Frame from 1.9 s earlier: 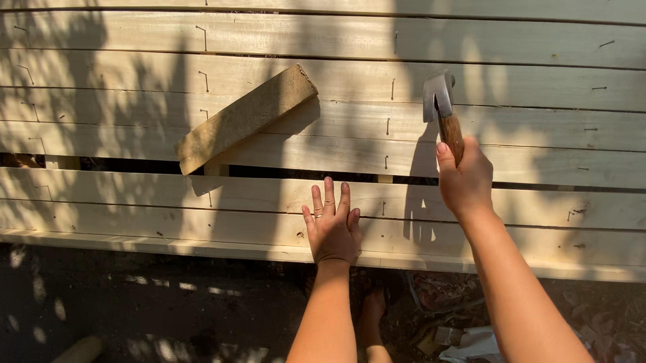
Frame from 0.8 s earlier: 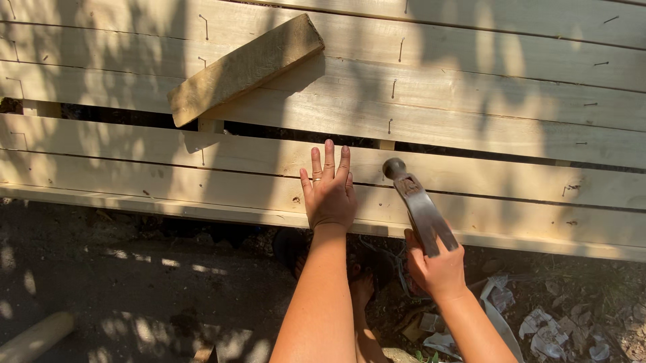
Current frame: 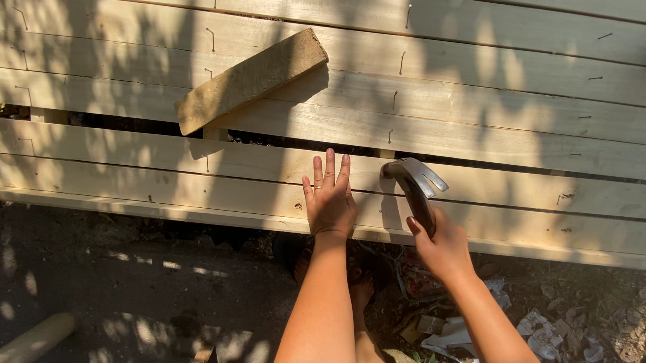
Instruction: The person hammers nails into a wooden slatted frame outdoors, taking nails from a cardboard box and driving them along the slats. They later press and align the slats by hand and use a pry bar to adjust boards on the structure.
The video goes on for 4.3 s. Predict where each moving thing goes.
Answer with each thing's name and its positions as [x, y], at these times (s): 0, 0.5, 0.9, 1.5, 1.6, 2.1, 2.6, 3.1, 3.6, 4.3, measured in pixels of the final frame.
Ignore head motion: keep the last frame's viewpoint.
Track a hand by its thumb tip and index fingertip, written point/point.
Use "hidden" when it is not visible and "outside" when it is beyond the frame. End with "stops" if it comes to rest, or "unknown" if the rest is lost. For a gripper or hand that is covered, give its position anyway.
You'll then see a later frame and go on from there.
claw hammer with wooden handle: [418, 200] [491, 86] [488, 92] stops
pale wooden slat: [359, 128] [359, 128] [361, 137] [364, 148] stops
left hand: [346, 186]/[346, 156] [343, 195]/[342, 166] [344, 183]/[347, 160] [360, 158]/[351, 134] [364, 161]/[351, 133] [368, 162]/[361, 135] [370, 159]/[364, 134] [367, 160]/[362, 136] [377, 171]/[363, 135] [376, 172]/[370, 141]
right hand: [410, 224]/[420, 219] [477, 98]/[505, 80] [398, 164]/[410, 136] [399, 168]/[412, 140] [399, 168]/[411, 139] [400, 166]/[412, 138] [401, 164]/[412, 137] [402, 164]/[413, 138] [426, 135]/[461, 103] [386, 167]/[391, 141]

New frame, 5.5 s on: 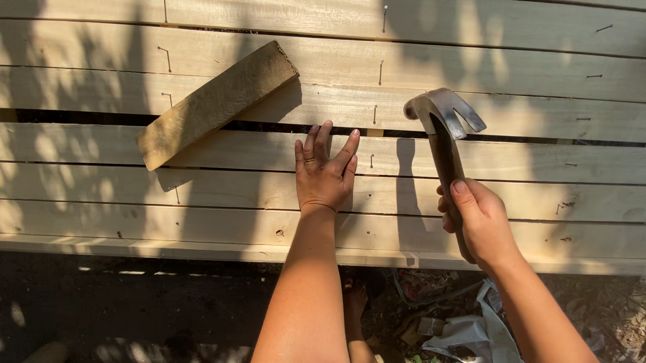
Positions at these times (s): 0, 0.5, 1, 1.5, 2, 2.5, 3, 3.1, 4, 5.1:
claw hammer with wooden handle: [447, 166] [480, 185] [421, 202] [485, 37] [492, 42] [492, 42] [492, 42] [492, 42] [493, 36] [433, 135]
pale wooden slat: [345, 106] [345, 106] [345, 106] [345, 106] [345, 106] [346, 119] stops
left hand: [354, 157]/[358, 133] [355, 153]/[357, 131] [344, 155]/[333, 118] [339, 162]/[331, 125] [338, 168]/[328, 135] [346, 143]/[339, 111] [349, 139]/[351, 115] [350, 140]/[349, 116] [349, 135]/[352, 111] [332, 137]/[340, 110]
right hand: [458, 183]/[441, 194] [464, 225]/[442, 222] [419, 224]/[419, 216] [479, 72]/[506, 80] [393, 132]/[404, 103] [395, 135]/[405, 113] [391, 135]/[402, 116] [390, 135]/[398, 121] [475, 61]/[510, 36] [424, 171]/[432, 157]

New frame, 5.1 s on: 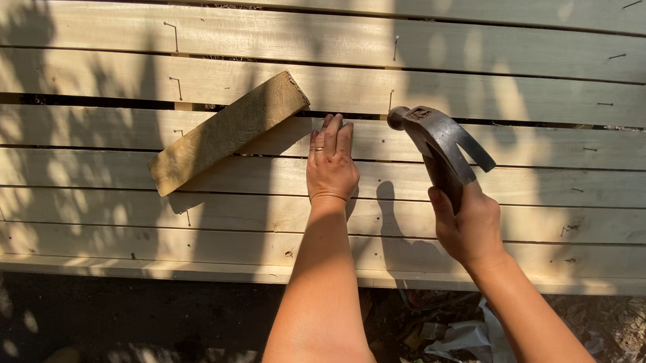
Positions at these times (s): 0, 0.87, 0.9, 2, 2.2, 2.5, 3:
claw hammer with wooden handle: [444, 166] outside outside outside outside outside outside
pale wooden slat: [358, 91] [357, 95] [358, 96] [356, 106] [357, 107] [357, 110] [352, 113]
left hand: [340, 152]/[347, 126] [337, 166]/[345, 137] [337, 167]/[345, 138] [357, 115]/[363, 95] [356, 119]/[363, 98] [352, 124]/[343, 88] [351, 120]/[348, 86]
right hand: [433, 192]/[440, 178] [424, 103]/[444, 69] [418, 114]/[435, 80] [410, 125]/[421, 98] [410, 127]/[421, 99] [409, 131]/[421, 103] [486, 21]/outside

